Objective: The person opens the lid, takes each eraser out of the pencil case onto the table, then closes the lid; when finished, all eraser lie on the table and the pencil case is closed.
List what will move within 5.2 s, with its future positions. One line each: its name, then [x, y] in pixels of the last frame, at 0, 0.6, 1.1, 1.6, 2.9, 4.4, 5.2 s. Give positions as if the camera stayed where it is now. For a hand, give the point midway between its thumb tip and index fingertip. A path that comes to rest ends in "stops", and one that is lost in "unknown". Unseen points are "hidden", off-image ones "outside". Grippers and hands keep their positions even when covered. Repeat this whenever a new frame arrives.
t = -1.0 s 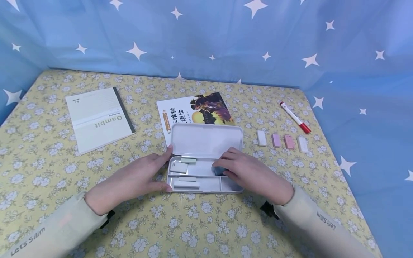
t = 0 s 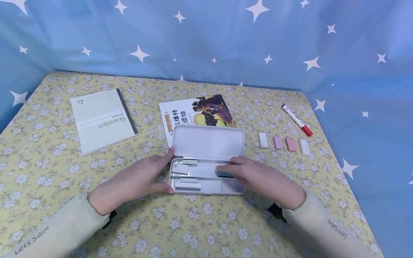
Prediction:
dark teal eraser: [223, 173] [235, 165] [258, 157] [292, 149] [320, 149] stops
right hand: [231, 175] [243, 165] [266, 157] [301, 149] [328, 148] [321, 137] [212, 176]

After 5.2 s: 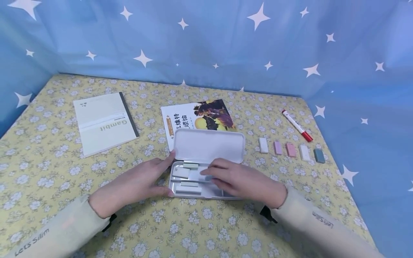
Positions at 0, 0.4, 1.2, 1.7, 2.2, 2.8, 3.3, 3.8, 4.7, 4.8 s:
long white eraser: [188, 190] [188, 190] [185, 191] hidden hidden hidden [191, 185] [212, 167] [264, 159] [266, 161]
right hand: [212, 180] [194, 193] [187, 192] [191, 193] [191, 193] [192, 194] [196, 184] [219, 165] [272, 158] [274, 159]

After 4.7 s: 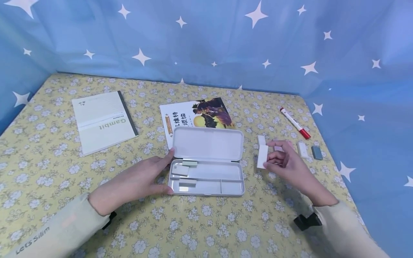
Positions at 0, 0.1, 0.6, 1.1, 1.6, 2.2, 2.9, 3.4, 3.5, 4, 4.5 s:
right hand: [270, 155] [272, 156] [273, 160] [272, 160] [272, 160] [274, 159] [232, 165] [191, 181] [188, 183] [190, 186] [191, 180]

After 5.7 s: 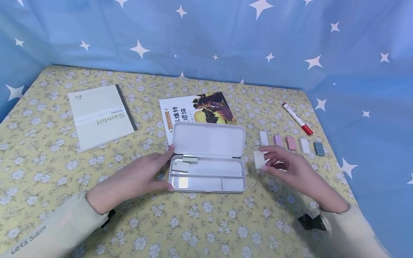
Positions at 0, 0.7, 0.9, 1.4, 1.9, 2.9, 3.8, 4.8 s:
pale gray-beige eraser: [259, 160] [283, 160] [282, 161] [282, 161] [282, 161] hidden [282, 161] [282, 161]
right hand: [266, 159] [290, 160] [290, 161] [289, 161] [288, 160] [235, 154] [192, 164] [191, 164]

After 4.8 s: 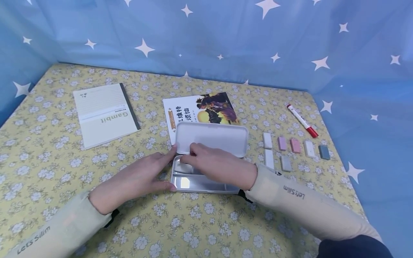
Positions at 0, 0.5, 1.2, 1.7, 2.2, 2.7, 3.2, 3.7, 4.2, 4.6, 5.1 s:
light green eraser: hidden hidden [190, 161] [201, 155] [228, 152] [268, 154] [300, 162] [300, 168] stops
right hand: [193, 164] [193, 163] [195, 163] [205, 156] [233, 153] [274, 154] [307, 161] [307, 166] [306, 166] [306, 165] [295, 149]

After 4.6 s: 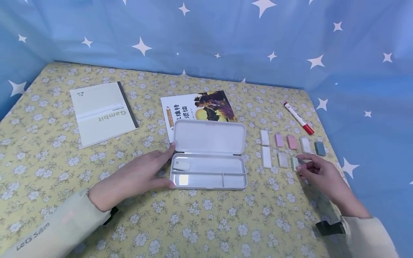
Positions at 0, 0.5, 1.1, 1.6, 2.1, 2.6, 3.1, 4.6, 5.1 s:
white eraser with small mark: [181, 166] [181, 166] [181, 166] [181, 166] [180, 166] [180, 166] [182, 165] [262, 152] [298, 158]
right hand: [302, 161] [291, 146] [213, 162] [191, 164] [187, 165] [184, 165] [185, 164] [269, 151] [306, 156]

